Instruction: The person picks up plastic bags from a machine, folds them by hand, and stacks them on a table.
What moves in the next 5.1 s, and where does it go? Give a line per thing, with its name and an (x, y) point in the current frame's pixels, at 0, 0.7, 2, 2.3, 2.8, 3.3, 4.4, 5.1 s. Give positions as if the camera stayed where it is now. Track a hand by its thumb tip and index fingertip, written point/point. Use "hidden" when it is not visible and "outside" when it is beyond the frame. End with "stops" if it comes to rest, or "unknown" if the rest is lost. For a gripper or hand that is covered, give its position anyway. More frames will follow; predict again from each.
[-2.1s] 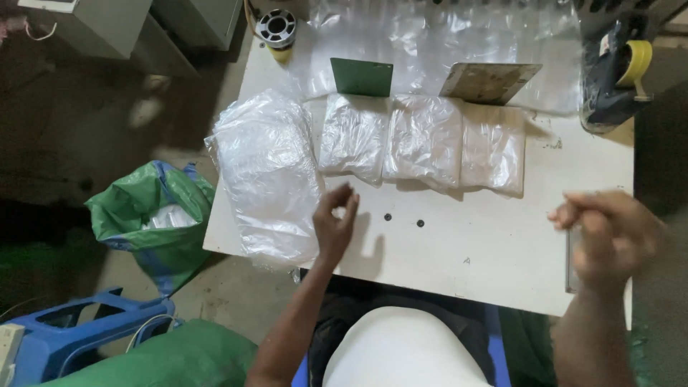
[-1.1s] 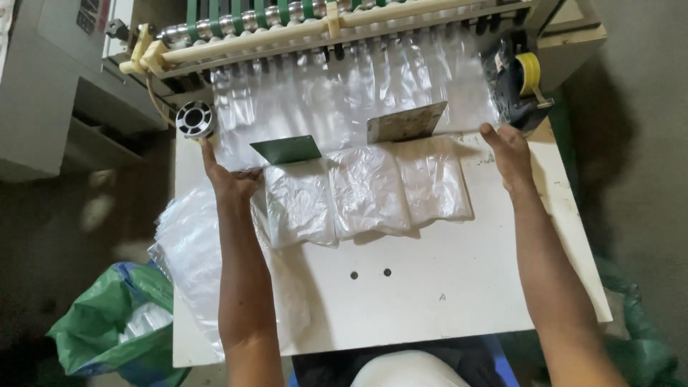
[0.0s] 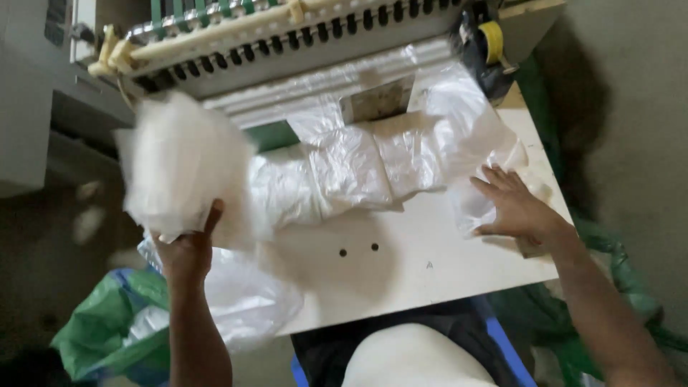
stack of clear plastic bags: (188, 172) (383, 236) (377, 282) (387, 280) (481, 221) (395, 280) (388, 248) (368, 277)
stack of clear plastic bags: (473, 140) (475, 173) stops
clear plastic wrapper bag: hidden hidden hidden (227, 276) (339, 262) (373, 261) (365, 247) (380, 276)
left hand: (192, 206)/(182, 192) (357, 283)/(351, 274) (353, 283)/(340, 265) (253, 291)/(243, 299) (327, 263)/(345, 266) (343, 271)/(339, 264) (369, 286)/(368, 286) (378, 289)/(379, 263)
right hand: (474, 227)/(466, 183) (419, 260)/(416, 244) (376, 298)/(377, 278) (387, 288)/(379, 276) (479, 239)/(497, 218) (401, 307)/(389, 287) (398, 257)/(404, 239) (383, 248)/(383, 237)

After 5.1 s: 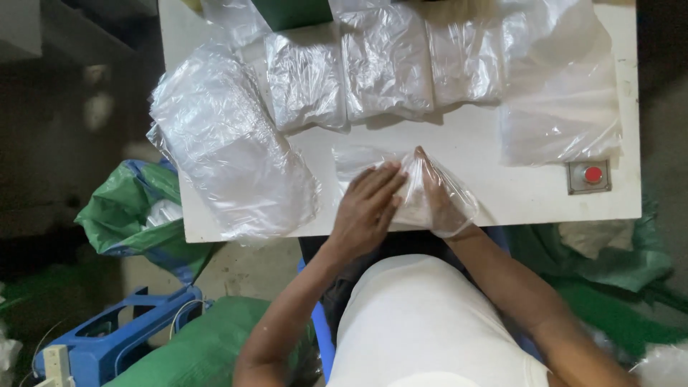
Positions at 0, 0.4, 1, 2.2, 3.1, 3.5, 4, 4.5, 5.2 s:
stack of clear plastic bags: (392, 191) (400, 180) (402, 177) (394, 168) (394, 168) hidden hidden hidden hidden
stack of clear plastic bags: (559, 86) (559, 86) (559, 86) (410, 233) (400, 247) (407, 189) (399, 185) (402, 193) (412, 200)
clear plastic wrapper bag: (406, 191) (419, 179) (412, 178) (408, 169) (408, 169) (408, 169) (408, 169) (403, 192) (376, 235)
left hand: (406, 201)/(412, 174) (396, 181)/(388, 147) (369, 185)/(358, 159) (410, 273)/(417, 260) (342, 208)/(407, 225) (367, 209)/(360, 193) (378, 189)/(377, 157) (382, 189)/(341, 160) (287, 193)/(278, 191)
right hand: (414, 163)/(415, 152) (486, 134)/(484, 120) (449, 165)/(452, 132) (492, 256)/(488, 201) (417, 243)/(417, 235) (438, 205)/(412, 181) (328, 218)/(323, 181) (423, 181)/(442, 175) (416, 225)/(405, 199)

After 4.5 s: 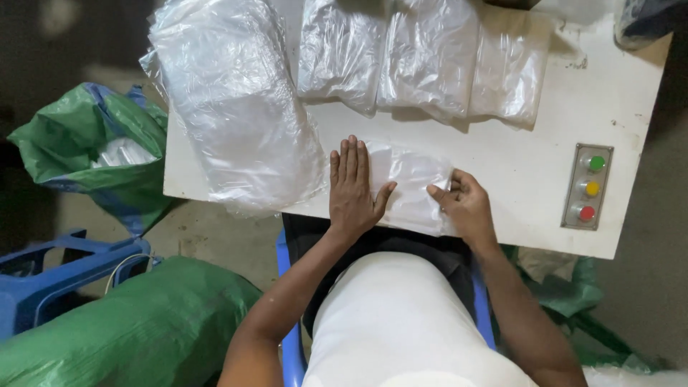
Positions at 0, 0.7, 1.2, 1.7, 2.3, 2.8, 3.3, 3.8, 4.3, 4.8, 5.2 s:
stack of clear plastic bags: (403, 188) (415, 197) (477, 185) (452, 202) (406, 205) (414, 209) (412, 209) (431, 184) (407, 160) (412, 174) (418, 173)
clear plastic wrapper bag: (430, 191) (398, 230) (479, 212) hidden hidden hidden hidden hidden hidden hidden hidden
clear plastic wrapper bag: hidden (252, 134) (383, 160) (426, 170) (413, 169) (414, 178) (405, 172) (406, 160) (410, 165) (443, 178) (454, 175)
left hand: (397, 182)/(362, 142) (294, 163)/(284, 159) (382, 153)/(387, 160) (370, 168)/(381, 162) (388, 174)/(383, 171) (397, 182)/(400, 167) (380, 161)/(375, 172) (396, 187)/(420, 174) (469, 235)/(468, 223) (452, 245)/(457, 204) (411, 180)/(425, 148)
right hand: (434, 182)/(453, 180) (427, 226)/(419, 197) (502, 194)/(511, 183) (476, 241)/(468, 209) (446, 230)/(452, 209) (474, 235)/(432, 203) (478, 241)/(463, 210) (432, 205)/(439, 175) (453, 183)/(444, 178) (486, 162)/(493, 142) (378, 181)/(396, 139)

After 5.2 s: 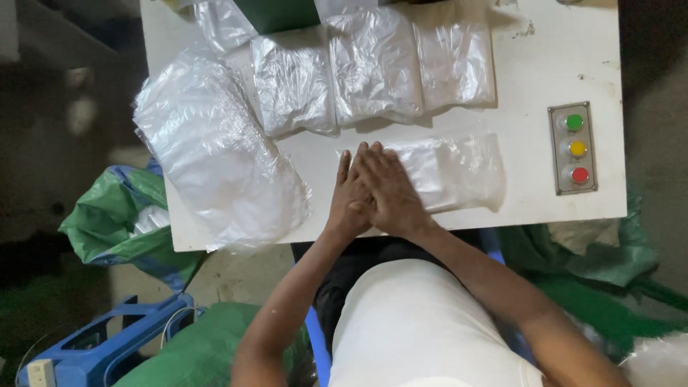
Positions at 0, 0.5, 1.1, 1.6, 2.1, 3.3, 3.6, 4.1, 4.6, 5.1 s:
stack of clear plastic bags: (403, 177) (407, 211) (409, 228) (404, 226) (343, 186) (440, 152) (456, 47) stops
clear plastic wrapper bag: (425, 175) (406, 195) (409, 223) (404, 226) (343, 186) (440, 152) (456, 47) stops
left hand: (388, 188)/(392, 155) (394, 197)/(387, 185) (406, 194)/(401, 183) (396, 202)/(392, 200) (360, 200)/(354, 195) (426, 234)/(425, 196) (385, 166)/(380, 158) (377, 186)/(376, 187) (197, 39)/(211, 75) outside/(222, 37)
right hand: (352, 199)/(358, 157) (406, 197)/(403, 181) (411, 200)/(413, 178) (435, 196)/(431, 187) outside (446, 153)/(453, 128) (463, 48)/outside (449, 21)/(451, 2) (538, 15)/(539, 17) outside

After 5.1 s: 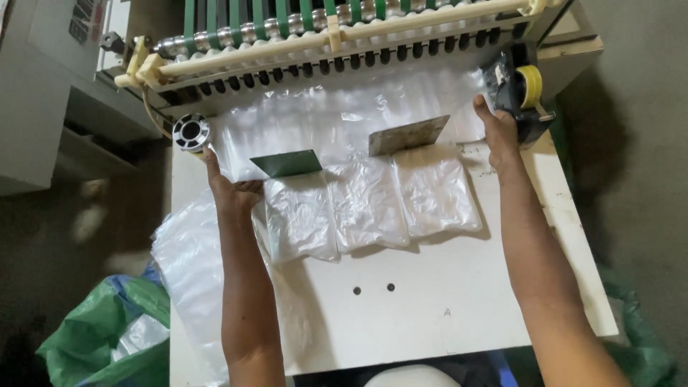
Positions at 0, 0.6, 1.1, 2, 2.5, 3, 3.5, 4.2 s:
stack of clear plastic bags: (279, 129) (268, 128) (231, 251) (386, 302) (381, 317) (395, 323) (418, 329) (422, 331)
stack of clear plastic bags: (419, 102) (437, 99) (516, 202) (524, 218) stops
clear plastic wrapper bag: hidden hidden hidden hidden hidden hidden (232, 296) (427, 300)
left hand: (201, 149)/(243, 177) (246, 143)/(237, 143) (256, 275)/(247, 277) (369, 343)/(371, 333) (331, 301)/(312, 288) (378, 317)/(366, 297) (256, 317)/(256, 325) (350, 317)/(353, 304)
right hand: (477, 96)/(491, 112) (459, 120)/(480, 108) (501, 278)/(496, 231) (430, 341)/(435, 306) (396, 341)/(378, 303) (401, 333)/(396, 317) (420, 322)/(414, 308) (431, 357)/(419, 328)

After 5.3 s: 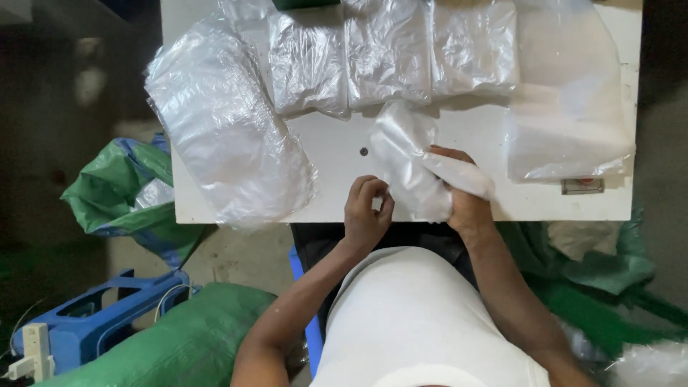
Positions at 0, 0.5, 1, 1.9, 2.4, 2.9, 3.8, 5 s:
stack of clear plastic bags: (425, 172) (382, 144) (393, 177) (384, 168) (378, 173) (378, 173) (378, 173) hidden
stack of clear plastic bags: (568, 97) (568, 97) (568, 97) (568, 97) (560, 92) (495, 286) (395, 277) (380, 182)
clear plastic wrapper bag: (403, 151) (393, 149) (396, 175) (400, 163) (396, 172) stops
left hand: (382, 193)/(386, 185) (459, 248)/(465, 236) (395, 184)/(377, 141) (353, 177)/(340, 151) (350, 187)/(346, 172) (441, 272)/(434, 262) (379, 241)/(406, 244) (376, 180)/(364, 146)
right hand: (429, 167)/(429, 158) (424, 134)/(409, 124) (430, 145)/(421, 141) (481, 137)/(477, 122) (580, 53)/(590, 50) (526, 267)/(498, 264) (441, 306)/(401, 245) (358, 182)/(367, 141)

